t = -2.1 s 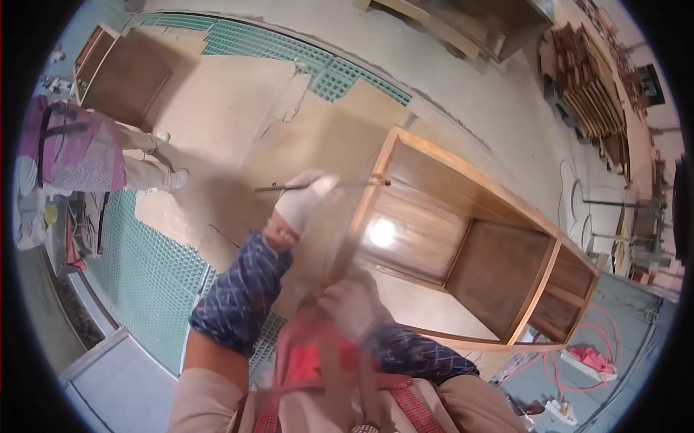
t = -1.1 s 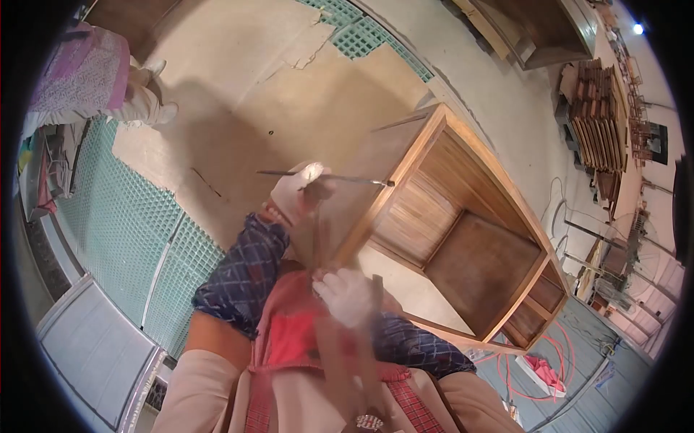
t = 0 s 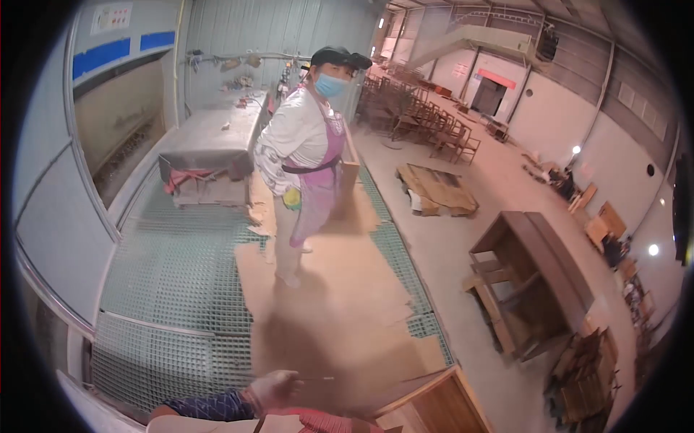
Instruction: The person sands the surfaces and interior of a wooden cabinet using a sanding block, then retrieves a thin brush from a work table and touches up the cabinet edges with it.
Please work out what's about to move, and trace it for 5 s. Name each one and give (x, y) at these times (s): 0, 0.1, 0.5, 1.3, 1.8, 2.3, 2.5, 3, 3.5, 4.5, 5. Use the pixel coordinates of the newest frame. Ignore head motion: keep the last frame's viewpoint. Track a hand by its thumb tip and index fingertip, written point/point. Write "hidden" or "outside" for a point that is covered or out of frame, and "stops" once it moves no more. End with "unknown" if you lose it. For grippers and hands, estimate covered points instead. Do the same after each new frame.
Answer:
thin brush: (295, 378) (293, 377) (337, 393) outside (416, 432) outside outside outside outside outside hidden
left hand: (287, 373)/(297, 374) (292, 371)/(304, 374) (324, 381)/(349, 389) outside (410, 413)/(415, 425) outside outside outside outside outside unknown
right hand: (336, 403)/(338, 403) (338, 405)/(341, 405) (344, 413)/(346, 412) outside outside outside outside outside outside unknown

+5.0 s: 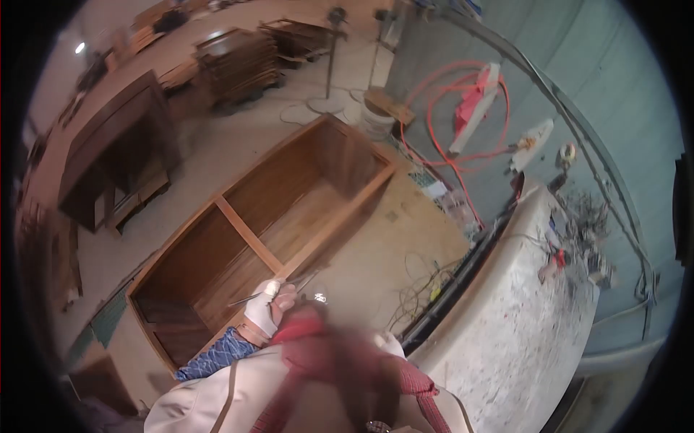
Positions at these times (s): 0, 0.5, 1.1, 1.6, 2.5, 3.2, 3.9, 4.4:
thin brush: (271, 289) (311, 190) (324, 172) (347, 168) (330, 195) (356, 213) (471, 339) (555, 320)
small worn sanding block: hidden hidden hidden (392, 172) (333, 129) (360, 183) (397, 218) (412, 264)
left hand: (271, 285)/(279, 282) (303, 189)/(310, 189) (311, 172)/(321, 171) (340, 168)/(345, 168) (324, 198)/(327, 197) (367, 206)/(350, 211) (466, 325)/(466, 333) (546, 322)/(554, 328)
right hand: (370, 337)/(369, 329) (406, 251)/(406, 254) (407, 189)/(404, 188) (398, 176)/(391, 171) (335, 130)/(333, 127) (357, 177)/(353, 178) (392, 221)/(390, 226) (406, 267)/(405, 270)

